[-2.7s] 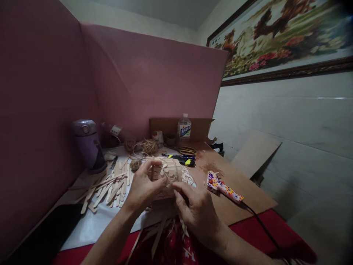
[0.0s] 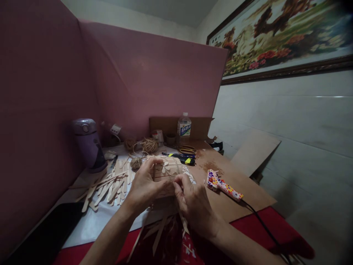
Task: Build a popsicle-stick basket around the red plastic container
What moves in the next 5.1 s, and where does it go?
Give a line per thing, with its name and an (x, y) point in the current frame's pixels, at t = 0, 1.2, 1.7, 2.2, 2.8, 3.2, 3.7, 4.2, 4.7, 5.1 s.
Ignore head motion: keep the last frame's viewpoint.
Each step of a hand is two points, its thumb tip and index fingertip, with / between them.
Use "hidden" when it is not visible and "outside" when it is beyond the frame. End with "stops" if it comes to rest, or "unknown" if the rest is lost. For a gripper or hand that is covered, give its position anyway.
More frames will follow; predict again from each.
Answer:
left hand: (172, 179)/(165, 164) (169, 180)/(164, 164) (168, 177)/(164, 164) (170, 175)/(162, 164) (170, 176)/(164, 164) (166, 171)/(163, 164) (168, 177)/(162, 164) (169, 178)/(162, 165) (167, 177)/(161, 164) (164, 177)/(161, 164)
right hand: (176, 182)/(173, 183) (178, 193)/(170, 183) (176, 197)/(167, 181) (176, 199)/(167, 184) (176, 195)/(167, 179) (175, 197)/(166, 179) (175, 197)/(167, 178) (176, 197)/(165, 178) (179, 197)/(170, 179) (222, 186)/(221, 179)

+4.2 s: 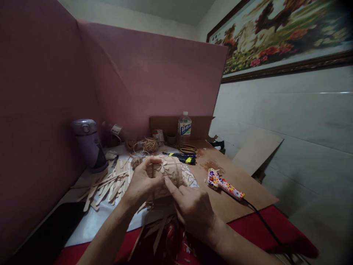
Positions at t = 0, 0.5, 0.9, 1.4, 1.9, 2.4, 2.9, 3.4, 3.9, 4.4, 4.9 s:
floral hot glue gun: (223, 184) (223, 184) (222, 183) (224, 178) (202, 183) (195, 184) (191, 186) stops
right hand: (176, 196)/(166, 178) (179, 196)/(170, 178) (223, 185)/(223, 178) (226, 181)/(220, 179) (205, 207)/(202, 204) (193, 203)/(191, 201) (191, 207)/(188, 203) (193, 208)/(190, 205) (189, 206)/(185, 202) (187, 202)/(184, 199) (187, 202)/(184, 198)

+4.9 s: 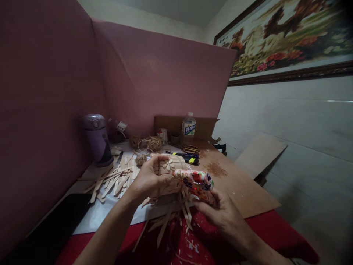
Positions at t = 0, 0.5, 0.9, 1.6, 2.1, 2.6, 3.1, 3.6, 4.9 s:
floral hot glue gun: (198, 181) (230, 162) (223, 181) (227, 184) stops
right hand: (193, 199)/(189, 195) (219, 175)/(218, 174) (225, 184)/(227, 181) (182, 178)/(177, 176) (184, 177)/(179, 178) (181, 175)/(177, 178) (183, 177)/(178, 179) (179, 176)/(178, 180) (182, 190)/(173, 176)

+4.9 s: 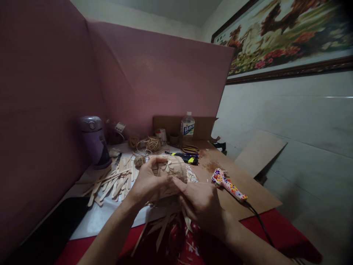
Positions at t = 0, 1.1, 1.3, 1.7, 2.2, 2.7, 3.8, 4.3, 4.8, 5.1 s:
left hand: (176, 178)/(168, 162) (167, 170)/(167, 160) (170, 177)/(167, 160) (168, 181)/(166, 160) (169, 181)/(167, 160) (171, 174)/(167, 161) stops
right hand: (181, 191)/(172, 178) (178, 194)/(170, 181) (178, 194)/(171, 178) (183, 175)/(180, 171) (181, 174)/(177, 174) (181, 177)/(175, 175) (184, 183)/(181, 181) (176, 185)/(171, 180) (179, 187)/(175, 185) (177, 182)/(172, 180)

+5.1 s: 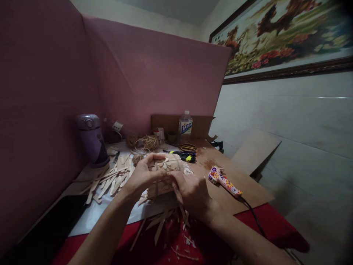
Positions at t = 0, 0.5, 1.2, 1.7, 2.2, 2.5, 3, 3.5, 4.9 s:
left hand: (169, 172)/(165, 159) (173, 175)/(165, 159) (172, 175)/(165, 159) (171, 175)/(165, 159) (171, 175)/(165, 158) (172, 175)/(165, 159) (165, 160)/(164, 158) (163, 154)/(159, 152) (168, 158)/(161, 155)
right hand: (175, 178)/(170, 177) (173, 182)/(172, 185) (176, 176)/(175, 178) (181, 180)/(178, 184) (182, 179)/(178, 177) (180, 180)/(175, 178) (180, 181)/(177, 177) (177, 173)/(178, 169) (177, 171)/(179, 168)

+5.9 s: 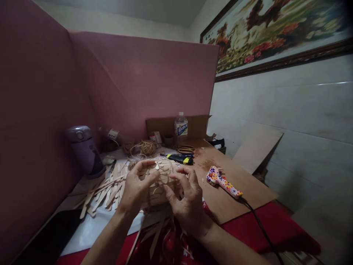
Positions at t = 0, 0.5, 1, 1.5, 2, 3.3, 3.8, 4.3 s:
left hand: (160, 170)/(155, 164) (161, 169)/(156, 164) (166, 175)/(156, 164) (166, 174)/(156, 165) (157, 166)/(159, 168) (159, 166)/(163, 165) (153, 163)/(157, 160) (164, 178)/(161, 163)

